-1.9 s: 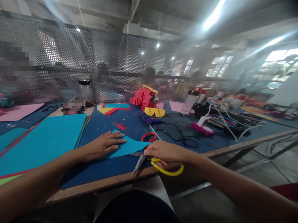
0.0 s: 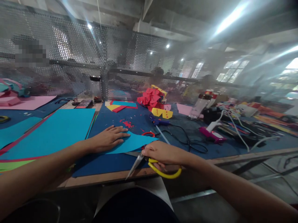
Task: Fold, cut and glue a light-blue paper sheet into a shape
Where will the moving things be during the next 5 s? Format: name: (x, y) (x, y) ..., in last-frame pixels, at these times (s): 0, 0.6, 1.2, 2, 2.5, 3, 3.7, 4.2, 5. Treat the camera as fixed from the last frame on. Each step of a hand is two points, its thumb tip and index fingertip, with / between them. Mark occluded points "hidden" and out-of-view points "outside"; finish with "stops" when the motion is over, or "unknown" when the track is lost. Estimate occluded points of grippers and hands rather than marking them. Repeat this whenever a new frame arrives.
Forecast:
scissors with red and yellow handles: (143, 156) (141, 156) (136, 154) (135, 156) (130, 155) (130, 155) (126, 155) stops
light-blue paper triangle: (130, 142) (131, 142) (129, 141) (129, 140) (128, 139) (128, 138) (124, 137) stops
left hand: (123, 140)/(130, 136) (123, 140)/(130, 136) (123, 140)/(129, 134) (123, 139)/(129, 132) (122, 139)/(128, 132) (121, 138)/(127, 131) (115, 141)/(121, 132) stops
right hand: (141, 152)/(155, 163) (139, 152)/(153, 162) (134, 151)/(147, 163) (133, 153)/(147, 163) (128, 151)/(141, 163) (127, 152)/(141, 164) (124, 151)/(137, 164) stops

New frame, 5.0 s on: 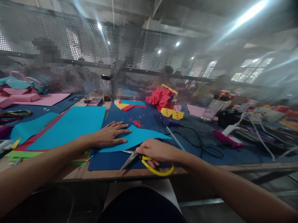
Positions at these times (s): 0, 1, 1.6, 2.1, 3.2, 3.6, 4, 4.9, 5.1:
scissors with red and yellow handles: (138, 154) (136, 154) (135, 155) (136, 155) (135, 155) (135, 155) (134, 155) (133, 155) (130, 156)
right hand: (136, 150)/(150, 163) (133, 151)/(146, 163) (133, 152)/(146, 164) (133, 151)/(147, 165) (134, 152)/(146, 164) (132, 151)/(146, 165) (133, 152)/(148, 166) (131, 153)/(145, 166) (129, 152)/(142, 164)

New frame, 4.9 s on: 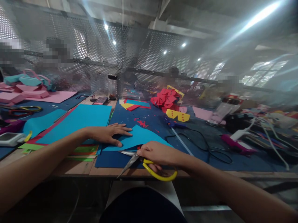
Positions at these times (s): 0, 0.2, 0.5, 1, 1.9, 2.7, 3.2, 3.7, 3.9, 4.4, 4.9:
scissors with red and yellow handles: (139, 155) (136, 156) (137, 156) (136, 155) (136, 154) (136, 154) (135, 154) (134, 154) (133, 153) (132, 153) (133, 156)
right hand: (137, 153)/(152, 167) (135, 152)/(148, 164) (135, 152)/(150, 167) (135, 152)/(148, 165) (134, 151)/(146, 164) (134, 150)/(148, 163) (134, 151)/(147, 162) (132, 151)/(144, 162) (132, 151)/(144, 161) (130, 151)/(142, 161) (130, 154)/(142, 162)

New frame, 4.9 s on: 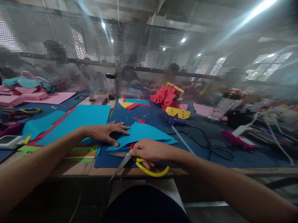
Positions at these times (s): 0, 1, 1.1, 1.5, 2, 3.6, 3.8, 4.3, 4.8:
scissors with red and yellow handles: (132, 155) (145, 104) (139, 103) (120, 105) (116, 108) (125, 102) (136, 102) (142, 104) (149, 102)
light-blue paper triangle: (137, 133) (141, 137) (141, 135) (143, 133) (142, 133) hidden (142, 136) stops
right hand: (129, 153)/(141, 161) (142, 102)/(146, 109) (136, 102)/(138, 108) (118, 107)/(122, 112) (114, 108)/(117, 111) (122, 99)/(125, 105) (133, 102)/(136, 103) (141, 103)/(143, 105) (148, 123)/(148, 121)

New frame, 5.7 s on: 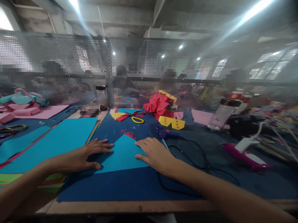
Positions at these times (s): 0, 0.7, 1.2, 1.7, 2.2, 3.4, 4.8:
light-blue paper triangle: (125, 155) (124, 152) (133, 126) (133, 123) (133, 121) (124, 134) (124, 144)
light-blue paper triangle: hidden hidden (128, 155) (127, 155) (125, 150) (67, 137) (66, 135)
left hand: (100, 168)/(112, 150) (102, 167)/(111, 153) (103, 175)/(115, 153) (103, 171)/(113, 157) (106, 160)/(112, 153) (70, 148)/(71, 139) (106, 153)/(108, 152)
right hand: (135, 158)/(134, 145) (136, 155)/(130, 146) (149, 127)/(149, 122) (151, 124)/(151, 120) (152, 123)/(152, 120) (142, 133)/(142, 129) (137, 155)/(137, 154)

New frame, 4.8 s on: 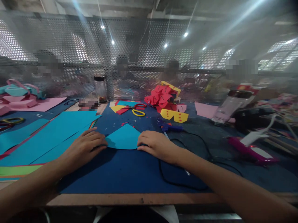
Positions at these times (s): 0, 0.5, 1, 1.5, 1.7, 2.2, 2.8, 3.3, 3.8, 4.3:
left hand: (106, 147)/(108, 145) (109, 143)/(108, 145) (113, 140)/(110, 143) (117, 145)/(115, 146) (120, 144)/(118, 146) (121, 143)/(117, 145) (120, 144)/(116, 147) (119, 144)/(116, 147) (118, 145)/(126, 148) (119, 146)/(126, 148)
right hand: (138, 149)/(138, 148) (139, 144)/(140, 144) (139, 141)/(141, 142) (137, 141)/(140, 142) (137, 141)/(140, 142) (134, 145)/(136, 144) (132, 146)/(135, 146) (132, 146)/(137, 145) (132, 146)/(136, 145) (135, 147)/(138, 146)

